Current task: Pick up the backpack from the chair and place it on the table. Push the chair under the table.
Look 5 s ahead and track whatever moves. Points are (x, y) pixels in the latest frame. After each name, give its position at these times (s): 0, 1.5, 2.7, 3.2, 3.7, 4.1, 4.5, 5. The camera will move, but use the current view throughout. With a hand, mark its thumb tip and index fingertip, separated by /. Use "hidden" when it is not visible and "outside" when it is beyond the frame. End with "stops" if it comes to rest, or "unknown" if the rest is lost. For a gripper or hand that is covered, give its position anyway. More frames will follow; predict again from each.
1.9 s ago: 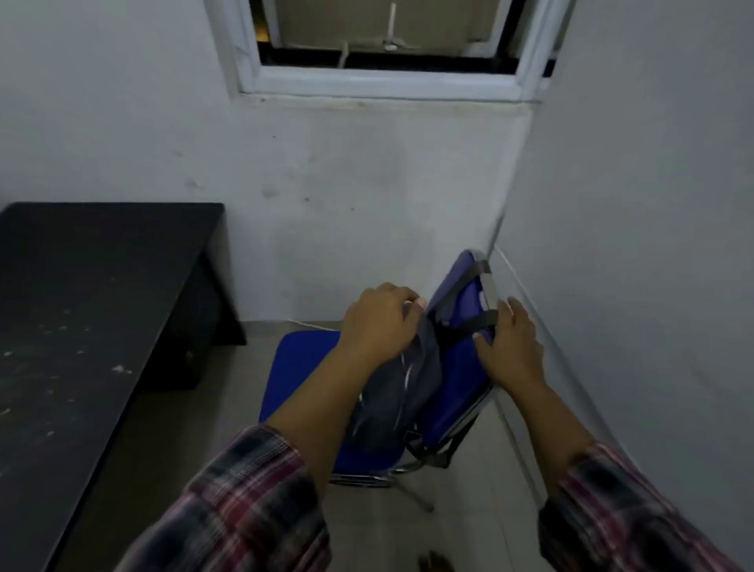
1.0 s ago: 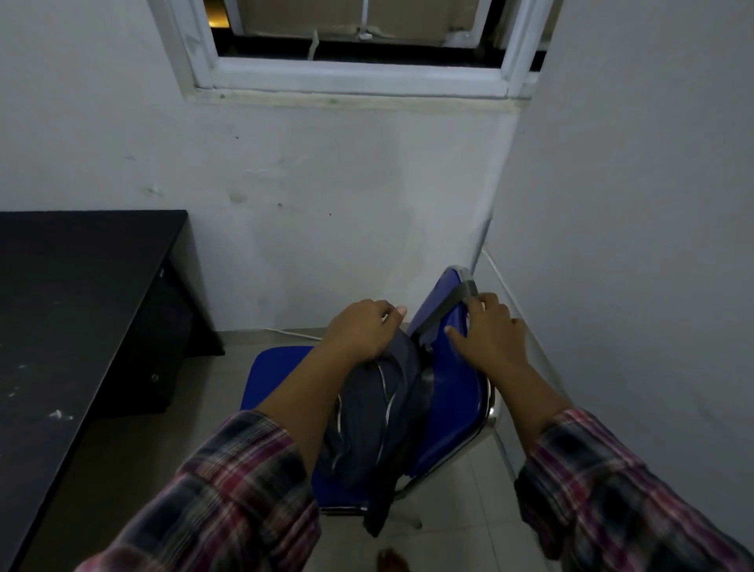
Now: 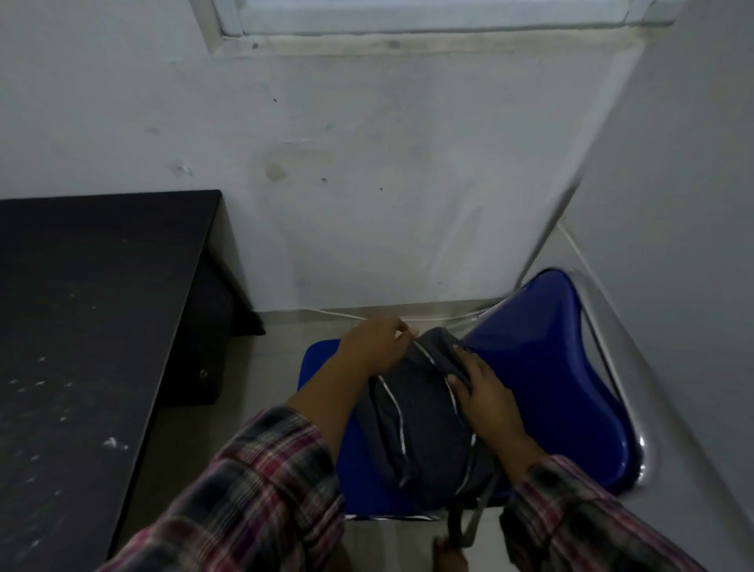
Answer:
dark gray backpack: (426, 419) (144, 216) (56, 202) (88, 227) (84, 222) (70, 213) stops
blue chair with chrome frame: (477, 419) (477, 419) (477, 419) (477, 419) (477, 419) (477, 419) (477, 419) (453, 434)
left hand: (414, 329)/(404, 333) (83, 308)/(191, 307) outside outside outside outside (198, 220)/(178, 232) (398, 310)/(365, 299)
right hand: (447, 375)/(454, 345) (15, 3)/outside (100, 143)/(101, 141) (178, 218)/(184, 211) (162, 202)/(169, 196) (204, 206)/(205, 196) (332, 238)/(334, 228) (517, 301)/(518, 285)

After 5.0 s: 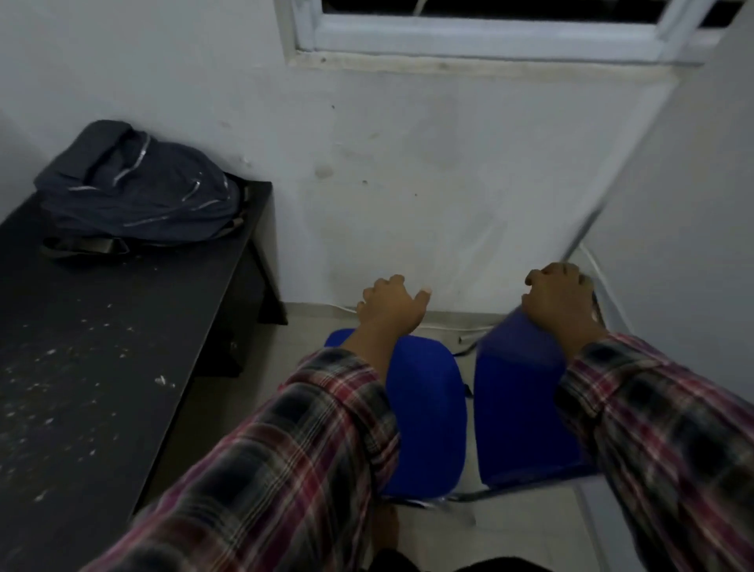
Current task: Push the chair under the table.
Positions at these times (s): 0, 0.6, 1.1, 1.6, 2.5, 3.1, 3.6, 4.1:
blue chair with chrome frame: (465, 413) (492, 417) (496, 419) (455, 471) outside outside outside (301, 552)
left hand: (427, 290)/(397, 281) (664, 442)/(586, 346) (637, 433)/(588, 353) (530, 507)/(508, 436) outside outside outside outside
right hand: (535, 295)/(538, 283) (581, 326)/(601, 278) (566, 330)/(579, 277) (518, 386)/(538, 332) outside/(406, 494) outside (296, 496)/(307, 464) (307, 453)/(282, 434)

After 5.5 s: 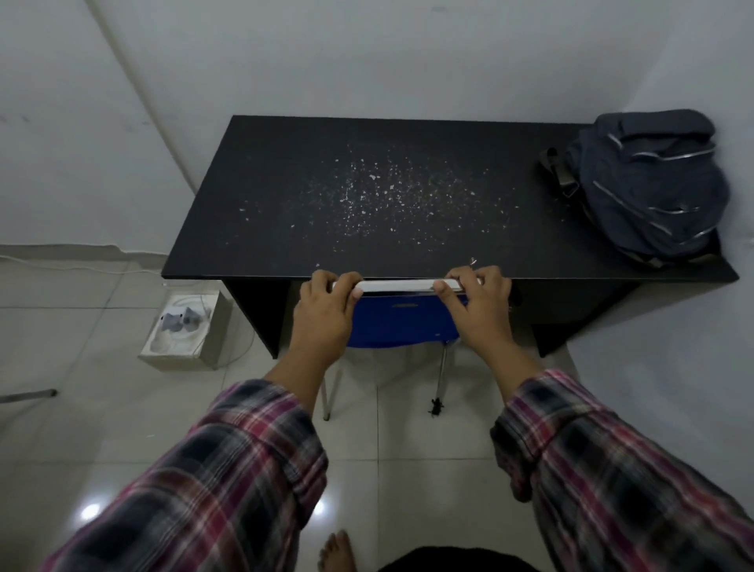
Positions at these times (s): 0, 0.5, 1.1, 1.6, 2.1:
blue chair with chrome frame: (391, 321) (383, 312) (384, 313) (406, 312) (410, 319)
left hand: (356, 287)/(353, 281) (345, 278)/(342, 271) (346, 278)/(343, 273) (374, 276)/(368, 271) (372, 285)/(363, 281)
right hand: (438, 283)/(446, 283) (420, 275)/(429, 276) (427, 277)/(434, 276) (455, 276)/(459, 273) (456, 279)/(457, 277)

